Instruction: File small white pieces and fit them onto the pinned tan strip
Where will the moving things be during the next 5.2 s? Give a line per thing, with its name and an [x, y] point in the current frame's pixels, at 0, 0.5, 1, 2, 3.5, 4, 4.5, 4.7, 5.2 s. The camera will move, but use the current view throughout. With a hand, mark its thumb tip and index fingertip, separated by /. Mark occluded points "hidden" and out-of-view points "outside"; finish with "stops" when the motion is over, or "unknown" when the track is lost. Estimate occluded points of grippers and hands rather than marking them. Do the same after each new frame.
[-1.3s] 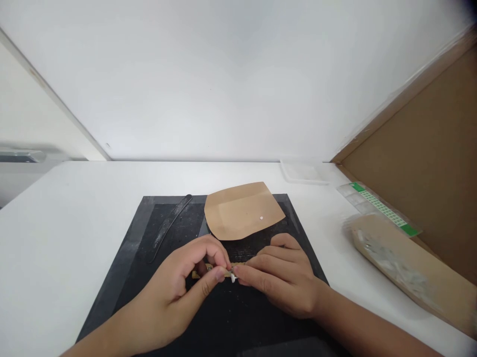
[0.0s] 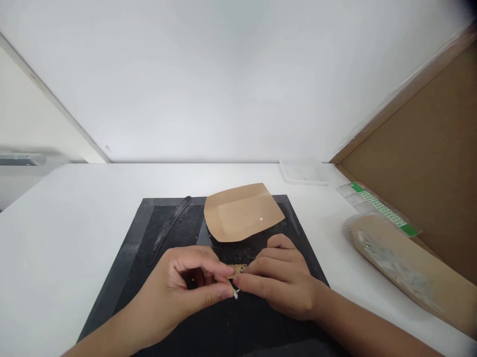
small metal pin stand: [235, 292] [231, 285] [231, 283] [250, 269] [253, 278] [258, 278] [240, 278] [238, 282] [237, 285]
left hand: [233, 290]/[234, 280] [217, 279]/[232, 283] [219, 280]/[228, 280] [202, 241]/[210, 235] [225, 215]/[226, 214] [219, 244]/[219, 244] [239, 285]/[245, 271] [238, 287]/[242, 272] [230, 296]/[233, 292]
right hand: [248, 280]/[237, 281] [246, 281]/[236, 279] [247, 279]/[236, 280] [257, 264]/[254, 260] [258, 277]/[256, 280] [259, 278]/[260, 280] [247, 277]/[248, 288] [244, 286]/[243, 288] [240, 293]/[235, 282]

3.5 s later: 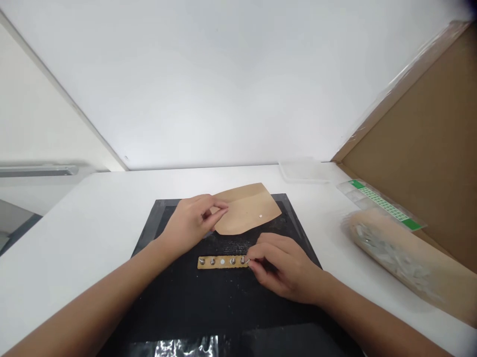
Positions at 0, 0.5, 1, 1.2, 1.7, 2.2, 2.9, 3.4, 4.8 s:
small metal pin stand: [247, 262] [251, 261] [235, 260] [234, 265] [233, 267] [225, 255] [221, 263] stops
left hand: [224, 209]/[225, 209] [218, 234]/[218, 234] [235, 266]/[239, 254] [234, 269]/[236, 255] [227, 277]/[229, 272] [220, 273]/[220, 247] [217, 264]/[211, 263] stops
right hand: [252, 261]/[249, 264] [253, 262]/[252, 263] [241, 260]/[243, 270] [239, 268]/[238, 270] [235, 274]/[231, 264] [229, 255]/[225, 250] [224, 256]/[222, 251] [226, 263]/[222, 256] [234, 265]/[231, 256]

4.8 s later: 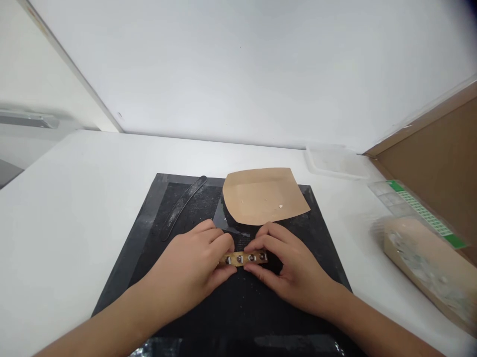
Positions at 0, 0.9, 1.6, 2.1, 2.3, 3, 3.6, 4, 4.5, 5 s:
tan strip with pin sockets: [238, 259] [239, 258] [239, 259] [258, 267] stops
small metal pin stand: [251, 258] [252, 258] [257, 257] [264, 286] [264, 285] [264, 282] [263, 275] [261, 273] [260, 277] [261, 279]
left hand: [230, 262]/[226, 259] [232, 262]/[227, 259] [230, 262]/[227, 258] [248, 289]/[274, 282] [246, 289]/[272, 284] [253, 276]/[269, 276] [252, 272]/[261, 277] [252, 269]/[253, 283] [249, 268]/[247, 284] [250, 267]/[248, 286]
right hand: [251, 264]/[248, 253] [252, 258]/[253, 260] [253, 260]/[251, 260] [262, 288]/[254, 292] [264, 290]/[254, 297] [262, 294]/[260, 288] [261, 280]/[258, 286] [264, 271]/[260, 290] [263, 278]/[260, 293] [264, 284]/[263, 295]

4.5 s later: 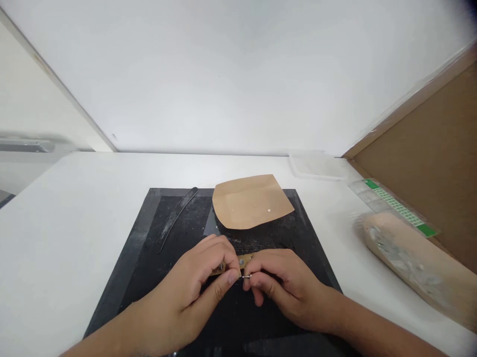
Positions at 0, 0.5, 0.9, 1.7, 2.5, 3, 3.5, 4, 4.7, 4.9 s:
small metal pin stand: [246, 277] [246, 278] [244, 282] [247, 270] [272, 233] [252, 252] [240, 263] stops
left hand: [235, 268]/[235, 285] [236, 267]/[236, 286] [228, 274]/[232, 287] [221, 249]/[224, 259] [217, 240]/[218, 236] [224, 243]/[220, 240] [225, 246]/[224, 246] [224, 246]/[225, 244] [220, 240]/[228, 233] [227, 251]/[230, 245]
right hand: [249, 277]/[249, 293] [250, 282]/[250, 295] [251, 284]/[248, 303] [255, 273]/[245, 276] [270, 237]/[269, 238] [254, 255]/[252, 253] [247, 263]/[242, 263] [250, 261]/[241, 261] [250, 265]/[241, 257] [257, 267]/[248, 251]

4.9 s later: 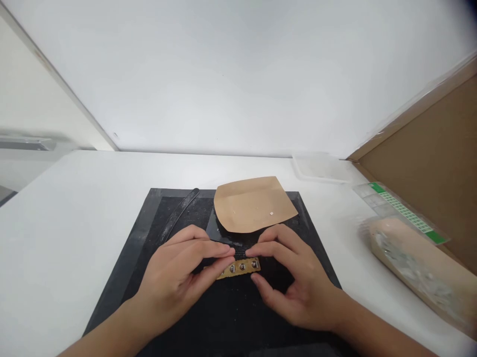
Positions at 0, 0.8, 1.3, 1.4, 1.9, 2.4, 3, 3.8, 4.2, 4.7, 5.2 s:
left hand: [229, 256]/[231, 251] [238, 270]/[232, 279] [222, 263]/[223, 269] [219, 258]/[223, 259] [221, 266]/[232, 265] [229, 268]/[239, 261] [232, 272]/[240, 269] [234, 273]/[237, 276] [232, 270]/[237, 274] [220, 276]/[224, 273] [223, 273]/[222, 282]
right hand: [259, 273]/[250, 257] [249, 277]/[246, 274] [263, 272]/[255, 272] [267, 266]/[262, 265] [288, 208]/[283, 204] [290, 208]/[289, 210] [262, 272]/[258, 263] [260, 270]/[261, 270] [259, 267]/[256, 261] [258, 268]/[254, 263] [259, 267]/[254, 265]

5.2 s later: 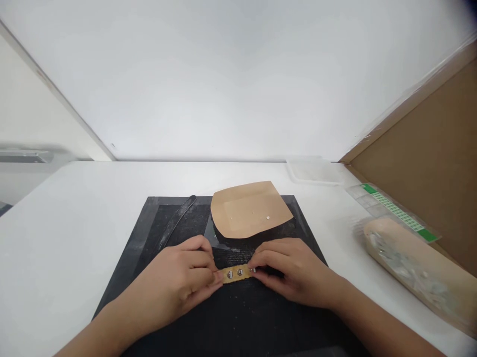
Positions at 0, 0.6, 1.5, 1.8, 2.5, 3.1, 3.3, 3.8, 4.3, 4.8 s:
small metal pin stand: [206, 281] [206, 281] [206, 281] [206, 282] [206, 283] [204, 286] [204, 287] [202, 289] [239, 281] [246, 290]
left hand: [220, 280]/[219, 289] [216, 276]/[217, 277] [208, 280]/[205, 284] [208, 282]/[206, 283] [204, 288]/[211, 279] [205, 280]/[207, 288] [206, 279]/[208, 287] [204, 280]/[207, 289] [232, 271]/[236, 279] [240, 291]/[236, 308]
right hand: [256, 272]/[251, 271] [256, 273]/[251, 270] [257, 272]/[251, 269] [257, 272]/[251, 269] [257, 271]/[248, 265] [258, 274]/[238, 272] [258, 273]/[239, 261] [258, 271]/[241, 259] [242, 315]/[238, 267] [248, 294]/[238, 293]

